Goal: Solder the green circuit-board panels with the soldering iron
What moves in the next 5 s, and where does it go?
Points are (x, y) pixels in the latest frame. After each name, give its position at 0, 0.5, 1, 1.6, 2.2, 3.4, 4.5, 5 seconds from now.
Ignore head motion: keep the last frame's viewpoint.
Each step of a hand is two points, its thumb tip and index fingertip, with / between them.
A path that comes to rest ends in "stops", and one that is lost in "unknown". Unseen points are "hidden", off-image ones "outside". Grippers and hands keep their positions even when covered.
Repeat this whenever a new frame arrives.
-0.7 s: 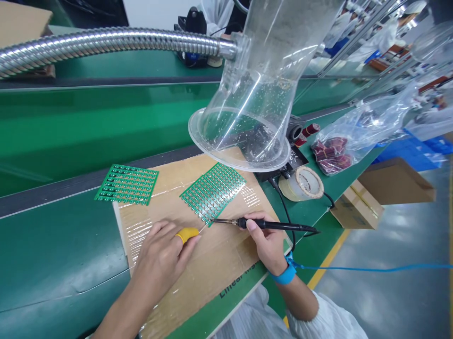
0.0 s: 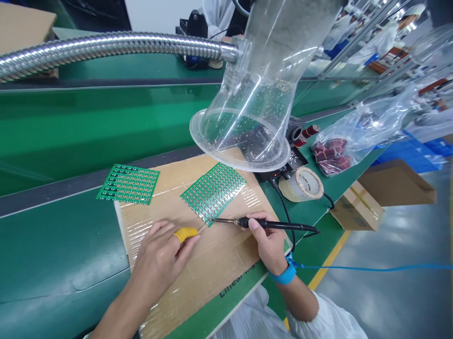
black soldering iron: (264, 224) (264, 226) (275, 215) (345, 210) (267, 244) (266, 239) (267, 234) (260, 234)
left hand: (194, 235)/(181, 252) (195, 235)/(188, 247) (191, 236)/(179, 253) (188, 243)/(180, 251) (186, 242)/(187, 245) (189, 240)/(187, 246) (185, 236)/(183, 240) (186, 234)/(185, 240)
right hand: (249, 217)/(248, 219) (249, 219)/(246, 220) (269, 207)/(261, 207) (351, 204)/(335, 203) (246, 231)/(246, 231) (243, 229)/(243, 227) (246, 225)/(245, 222) (237, 225)/(236, 225)

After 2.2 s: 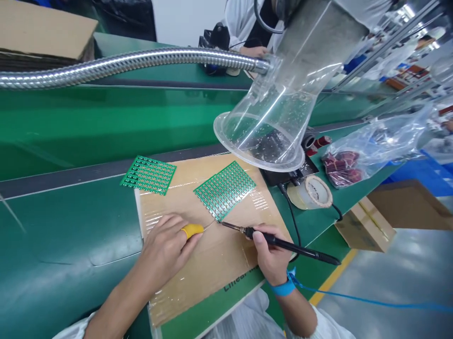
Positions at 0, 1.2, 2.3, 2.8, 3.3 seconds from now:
black soldering iron: (275, 242) (273, 238) (275, 233) (269, 232) (269, 232)
thin solder wire: (209, 225) (211, 223) (205, 219) stops
left hand: (197, 233)/(198, 236) (201, 231)/(197, 237) (197, 227)/(195, 230) (198, 226)/(196, 231) (195, 222)/(192, 231)
right hand: (255, 228)/(254, 229) (251, 227)/(251, 225) (256, 222)/(255, 220) (247, 222)/(246, 222) (248, 221)/(246, 221)

